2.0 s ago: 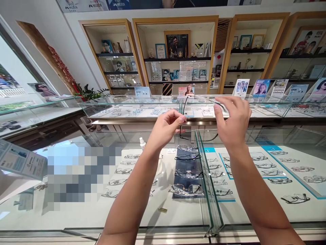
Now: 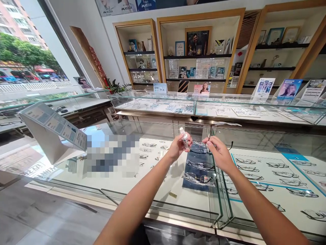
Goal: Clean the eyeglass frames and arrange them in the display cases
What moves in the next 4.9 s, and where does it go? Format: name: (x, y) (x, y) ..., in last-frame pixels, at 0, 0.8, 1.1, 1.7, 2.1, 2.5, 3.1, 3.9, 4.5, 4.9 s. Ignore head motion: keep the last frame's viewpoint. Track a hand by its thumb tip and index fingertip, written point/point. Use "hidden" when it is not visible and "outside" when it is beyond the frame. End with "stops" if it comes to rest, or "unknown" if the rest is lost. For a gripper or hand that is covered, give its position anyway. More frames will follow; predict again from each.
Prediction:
thin black half-rim eyeglasses: (210, 138) (198, 145) (205, 142) (206, 142) (210, 140) (209, 140) (209, 139) (209, 139) (203, 143) (201, 143)
small white spray bottle: (185, 139) (188, 141) (192, 146) (194, 149) (165, 131) (161, 135) stops
cream cleaning cloth: (170, 152) (170, 152) (170, 152) (170, 152) (170, 152) (170, 152) (170, 153) (172, 146) (189, 136) (194, 135)
left hand: (184, 132)/(187, 139) (193, 139)/(190, 148) (199, 145)/(192, 151) (202, 149)/(198, 156) (168, 132)/(167, 132) (164, 137)/(162, 135) (173, 143)/(173, 139) (172, 133)/(170, 135) (185, 129)/(182, 128) (194, 135)/(187, 137)
right hand: (207, 141)/(202, 144) (199, 150)/(194, 157) (204, 145)/(198, 150) (205, 143)/(199, 147) (208, 140)/(203, 143) (208, 140)/(204, 143) (208, 139)/(204, 143) (208, 140)/(204, 143) (202, 144)/(197, 149) (199, 146)/(194, 152)

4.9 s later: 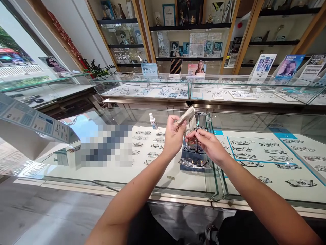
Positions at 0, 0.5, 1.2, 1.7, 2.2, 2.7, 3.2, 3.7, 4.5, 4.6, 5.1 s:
thin black half-rim eyeglasses: (196, 129) (196, 131) (195, 132) (195, 132) (193, 133) (196, 131) (192, 134) (209, 122) (206, 123) stops
cream cleaning cloth: (188, 120) (192, 121) (190, 123) (190, 124) (187, 123) (189, 121) (183, 123) (192, 128) (200, 136) (201, 136) (202, 138)
left hand: (188, 121)/(181, 124) (193, 124)/(188, 123) (194, 127)/(193, 129) (196, 131)/(192, 130) (194, 126)/(191, 128) (191, 127)/(191, 124) (187, 121)/(190, 128) (189, 120)/(195, 121) (204, 132)/(201, 125) (205, 134)/(201, 128) (206, 135)/(207, 134)
right hand: (195, 133)/(189, 139) (194, 134)/(189, 142) (194, 136)/(189, 145) (194, 137)/(190, 146) (191, 138)/(187, 148) (196, 135)/(191, 142) (192, 139)/(187, 147) (210, 123)/(205, 128) (205, 125)/(198, 129) stops

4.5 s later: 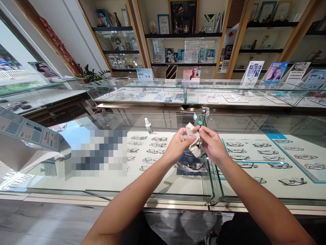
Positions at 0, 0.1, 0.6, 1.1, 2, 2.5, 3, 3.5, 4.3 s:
thin black half-rim eyeglasses: (200, 127) (200, 126) (199, 126) (198, 127) (198, 127) (200, 128) (194, 130) (197, 130) (193, 132)
cream cleaning cloth: (194, 140) (194, 140) (195, 142) (194, 139) (193, 141) (191, 137) (187, 136) (189, 139) (186, 141)
left hand: (198, 136)/(195, 129) (199, 137)/(195, 132) (200, 139)/(201, 137) (200, 140)/(200, 129) (196, 138)/(196, 130) (198, 140)/(199, 135) (194, 131)/(194, 132) (197, 136)/(197, 133) (190, 128)/(193, 136)
right hand: (199, 129)/(192, 132) (199, 129)/(193, 132) (199, 129)/(194, 131) (199, 128)/(193, 130) (197, 132)/(191, 132) (198, 131)/(195, 132) (193, 135)/(186, 132) (197, 131)/(192, 134) (193, 133)/(193, 136)

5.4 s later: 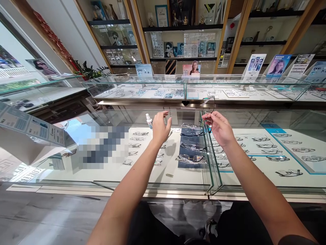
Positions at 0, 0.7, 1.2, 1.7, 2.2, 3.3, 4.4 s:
thin black half-rim eyeglasses: (209, 117) (195, 128) (198, 95) (201, 71) (200, 72) (202, 70) (202, 69)
left hand: (170, 119)/(169, 113) (194, 132)/(187, 117) (192, 106)/(179, 90) (194, 81)/(175, 62) (193, 81)/(176, 63) (189, 82)/(176, 66) (192, 83)/(176, 59)
right hand: (210, 115)/(209, 118) (199, 127)/(200, 134) (218, 96)/(216, 89) (215, 88)/(230, 60) (217, 86)/(227, 63) (219, 81)/(228, 59) (218, 82)/(228, 61)

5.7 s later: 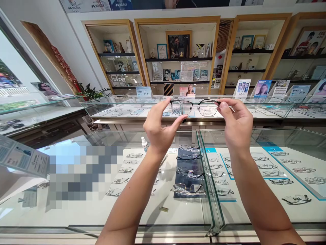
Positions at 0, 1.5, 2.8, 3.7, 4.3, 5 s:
thin black half-rim eyeglasses: (195, 107) (195, 119) (189, 117) (191, 168) (189, 166) (189, 166)
black full-rim eyeglasses: (189, 157) (189, 157) (189, 157) (189, 157) (193, 154) (195, 150)
left hand: (187, 116)/(173, 99) (193, 128)/(187, 108) (194, 118)/(191, 120) (191, 165)/(191, 161) (190, 159)/(190, 157) (192, 151)/(192, 152)
right hand: (222, 104)/(218, 102) (201, 121)/(201, 125) (194, 123)/(189, 122) (201, 112)/(208, 126) (202, 112)/(208, 127) (200, 114)/(205, 128)

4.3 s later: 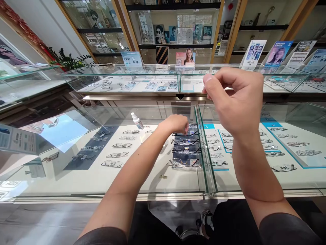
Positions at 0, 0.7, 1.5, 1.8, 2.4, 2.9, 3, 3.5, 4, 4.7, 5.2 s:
black full-rim eyeglasses: (186, 133) (189, 129) (182, 69) (180, 67) (176, 80) (173, 75) (175, 76) (168, 72) (144, 56) (170, 72) (193, 66)
left hand: (186, 136)/(186, 134) (188, 128)/(188, 129) (188, 82)/(183, 89) (185, 81)/(181, 89) (182, 87)/(175, 94) (182, 85)/(175, 92) (184, 86)/(176, 93) (181, 82)/(175, 90) (162, 68)/(157, 79) (185, 85)/(180, 94) (125, 91)/(113, 83)
right hand: (201, 71)/(208, 98) (198, 73)/(204, 99) (192, 86)/(193, 90) (190, 85)/(192, 91) (223, 70)/(219, 66) (202, 83)/(195, 72) (195, 88)/(184, 82) (196, 89)/(190, 78) (199, 95)/(199, 99) (178, 97)/(174, 90) (194, 86)/(190, 76)

